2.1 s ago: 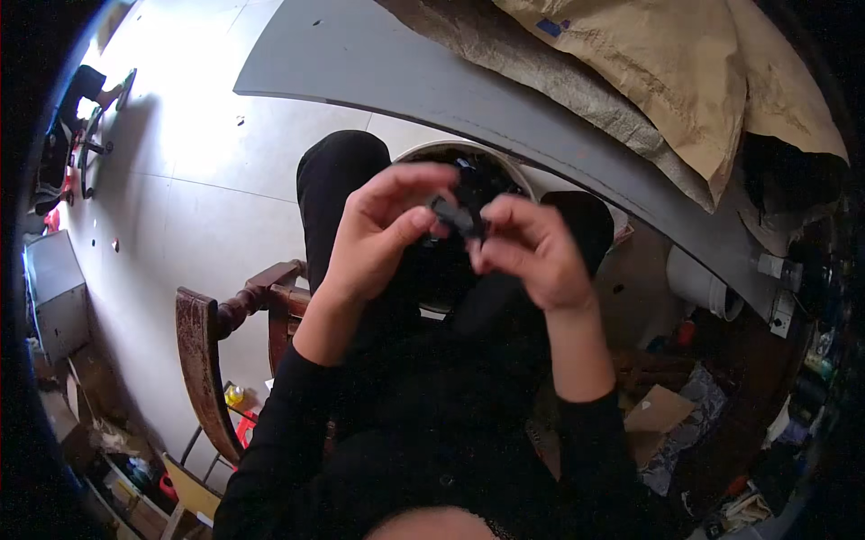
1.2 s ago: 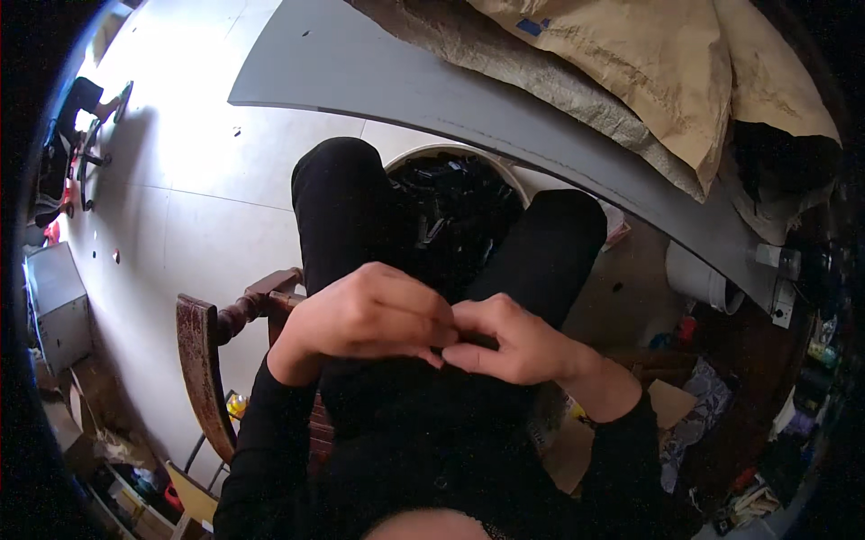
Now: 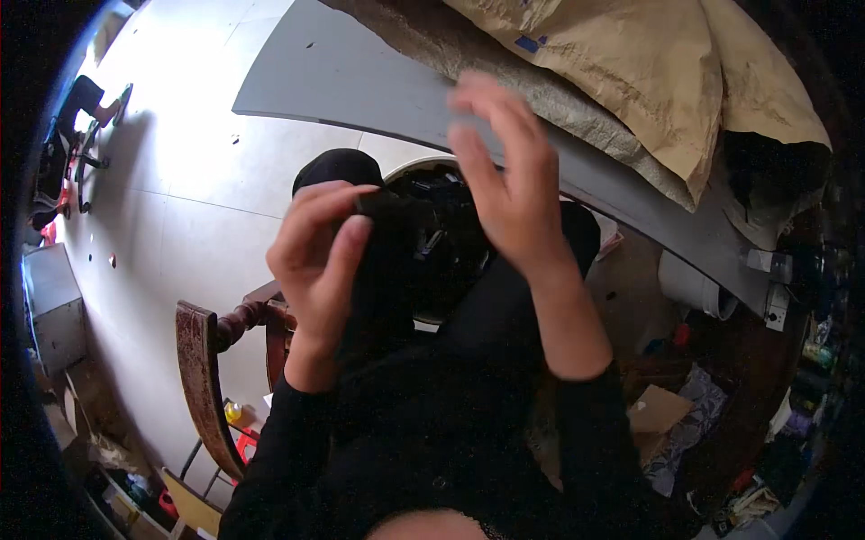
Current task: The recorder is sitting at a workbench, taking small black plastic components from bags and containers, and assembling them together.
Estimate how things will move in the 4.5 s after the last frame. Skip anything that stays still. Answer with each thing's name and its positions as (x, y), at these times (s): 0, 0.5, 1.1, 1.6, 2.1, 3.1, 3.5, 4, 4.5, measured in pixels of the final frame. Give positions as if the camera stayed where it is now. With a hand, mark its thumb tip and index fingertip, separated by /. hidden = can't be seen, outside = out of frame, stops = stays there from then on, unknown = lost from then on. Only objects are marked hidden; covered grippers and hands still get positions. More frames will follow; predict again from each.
large brown paper sack with blue tape: (608, 84) (630, 43) (644, 37) outside outside outside outside (576, 3) (593, 29)
small black plastic component: (392, 208) (332, 213) (427, 202) hidden outside hidden hidden hidden hidden
left hand: (367, 217)/(363, 189) (325, 227)/(325, 207) (425, 158)/(452, 192) unknown
right hand: (456, 131)/(455, 105) (669, 39)/(658, 25) (575, 1)/outside unknown

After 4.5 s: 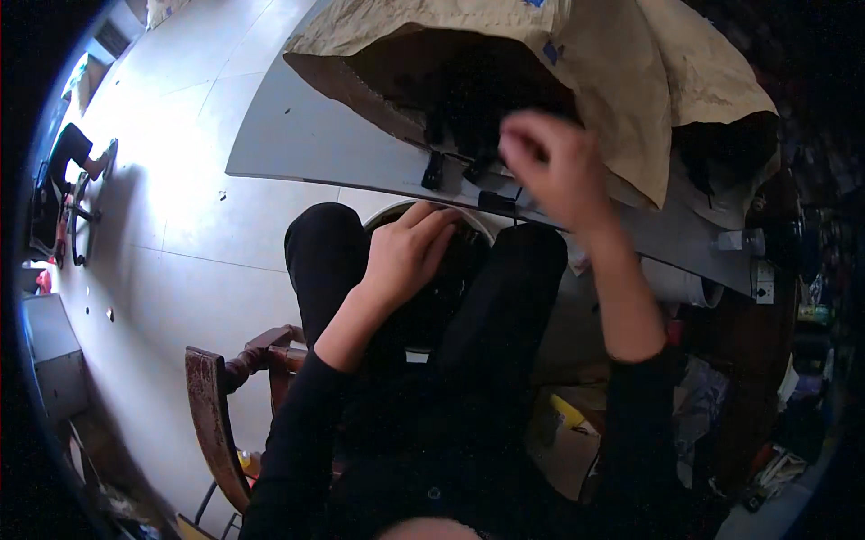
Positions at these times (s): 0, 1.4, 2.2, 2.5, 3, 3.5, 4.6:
large brown paper sack with blue tape: (527, 67) (527, 67) (509, 58) (551, 49) (550, 127) stops
small black plastic component: (497, 204) (465, 299) (398, 281) (383, 283) (435, 282) (452, 301) (416, 313)
left hand: (446, 230)/(456, 212) (472, 329)/(466, 285) (404, 292)/(404, 261) (386, 279)/(381, 256) (424, 291)/(423, 269) (461, 327)/(439, 290) (418, 328)/(409, 302)
right hand: (502, 155)/(510, 133) (475, 313)/(472, 294) (622, 27)/outside unknown

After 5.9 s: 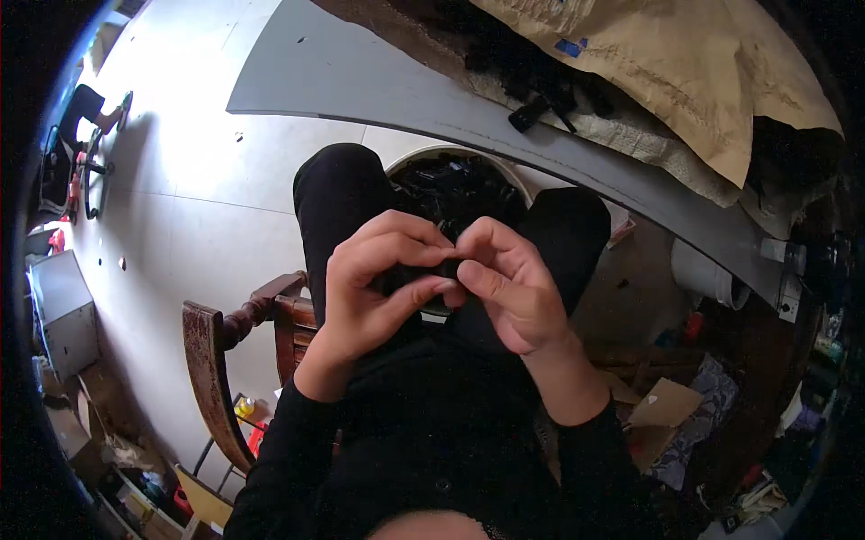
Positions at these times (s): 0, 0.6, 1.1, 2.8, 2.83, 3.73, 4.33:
small black plastic component: (449, 269) (473, 285) (451, 341) hidden hidden hidden hidden
small black plastic component: (528, 113) (528, 113) (528, 113) (521, 277) (514, 288) (475, 299) (476, 294)
left hand: (449, 286)/(439, 261) (456, 312)/(447, 274) (441, 360)/(443, 333) (479, 294)/(491, 242) (479, 299)/(489, 251) (469, 316)/(475, 283) (471, 325)/(450, 284)
right hand: (464, 275)/(460, 260) (528, 263)/(467, 270) (451, 352)/(442, 342) (536, 270)/(523, 252) (526, 278)/(516, 261) (483, 289)/(477, 283) (521, 269)/(476, 273)

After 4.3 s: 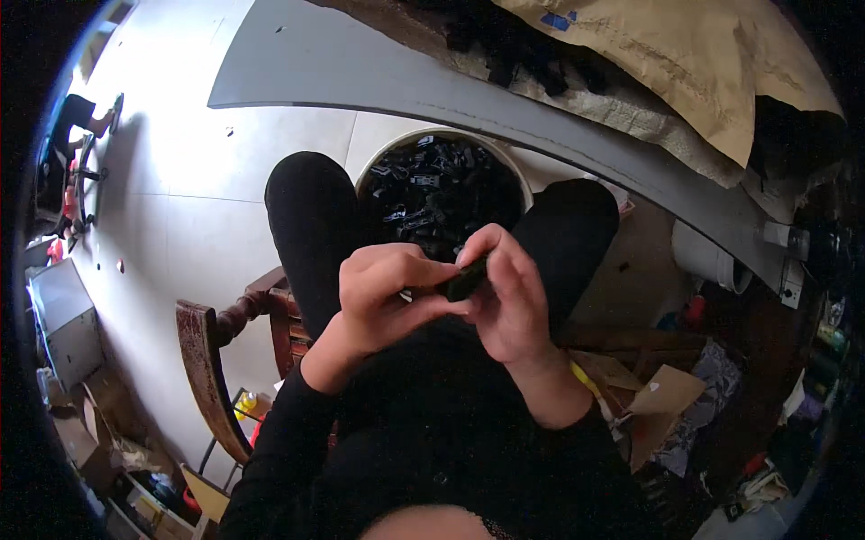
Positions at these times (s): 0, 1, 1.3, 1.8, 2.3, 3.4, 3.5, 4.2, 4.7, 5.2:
small black plastic component: (466, 281) (389, 279) hidden hidden hidden hidden hidden hidden hidden hidden
small black plastic component: hidden (553, 94) (572, 119) (490, 235) (477, 247) (458, 351) (457, 357) (390, 257) hidden hidden
small black plastic component: hidden hidden (554, 72) (554, 72) (554, 72) (554, 72) (554, 72) (546, 69) (463, 190) (438, 241)
left hand: (463, 313)/(439, 271) (407, 239)/(416, 255) (472, 197)/(488, 200) (467, 240)/(461, 214) (475, 266)/(470, 241) (451, 375)/(455, 340) (450, 382)/(458, 350) (394, 208)/(398, 224) (463, 213)/(459, 186) (448, 262)/(453, 226)
right hand: (514, 254)/(467, 258) (548, 102)/(568, 85) (559, 131)/(551, 117) (551, 251)/(497, 213) (496, 236)/(496, 234) (464, 365)/(441, 349) (460, 376)/(441, 356) (560, 77)/(545, 48) (484, 221)/(501, 177) (462, 250)/(462, 230)

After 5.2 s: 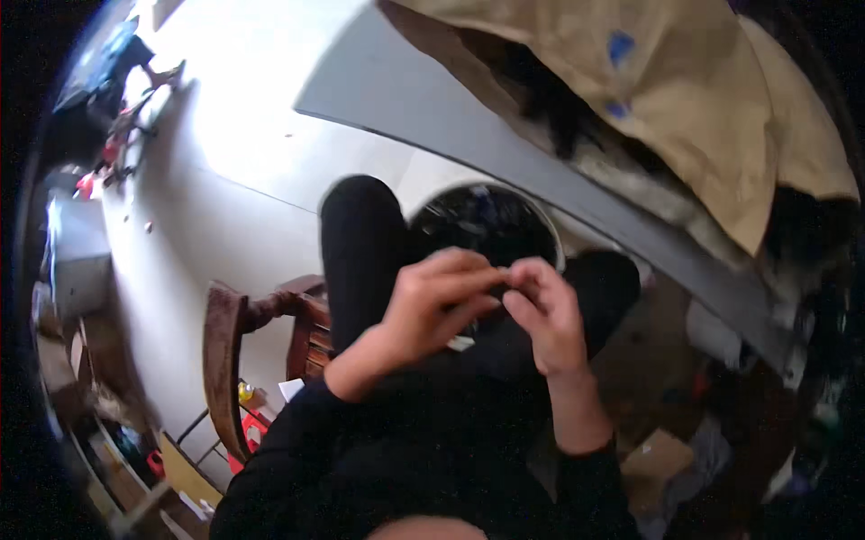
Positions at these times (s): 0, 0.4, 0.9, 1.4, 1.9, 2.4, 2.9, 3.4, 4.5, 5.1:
small black plastic component: (497, 289) (495, 312) (492, 334) hidden hidden hidden hidden hidden hidden hidden
small black plastic component: hidden hidden hidden hidden hidden (628, 165) (645, 188) stops
left hand: (494, 308)/(507, 278) (480, 311)/(486, 300) (485, 333)/(500, 309) (482, 335)/(479, 325) (470, 331)/(474, 316) (393, 265)/(397, 229) (396, 252)/(393, 228) (398, 250)/(395, 226) unknown
right hand: (509, 301)/(511, 284) (498, 294)/(506, 302) (512, 285)/(497, 296) (498, 311)/(476, 313) (482, 324)/(466, 324) (631, 174)/(641, 152) (644, 182)/(650, 167) stops

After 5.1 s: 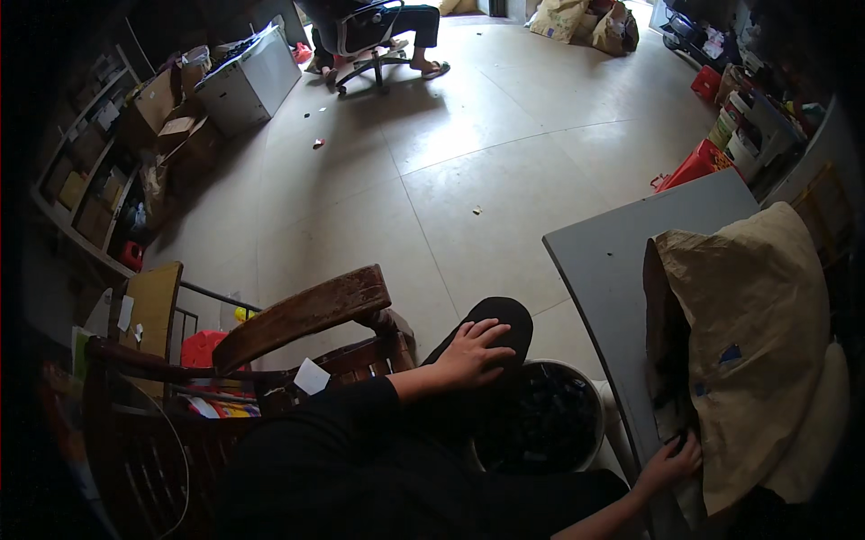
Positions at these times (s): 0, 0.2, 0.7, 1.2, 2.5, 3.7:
small black plastic component: (679, 444) (678, 447) (631, 453) (578, 456) (536, 468) (516, 432)
small black plastic component: (656, 387) (656, 387) (656, 387) (656, 387) (656, 387) (659, 408)
left hand: (499, 369)/(513, 353) (499, 371)/(513, 355) (549, 411)/(559, 407) (566, 451)/(572, 435) (520, 471)/(539, 453) (521, 440)/(519, 441)
right hand: (681, 441)/(692, 432) (680, 443)/(692, 434) (626, 462)/(645, 448) (600, 487)/(579, 459) (563, 461)/(537, 458) (657, 412)/(665, 409)

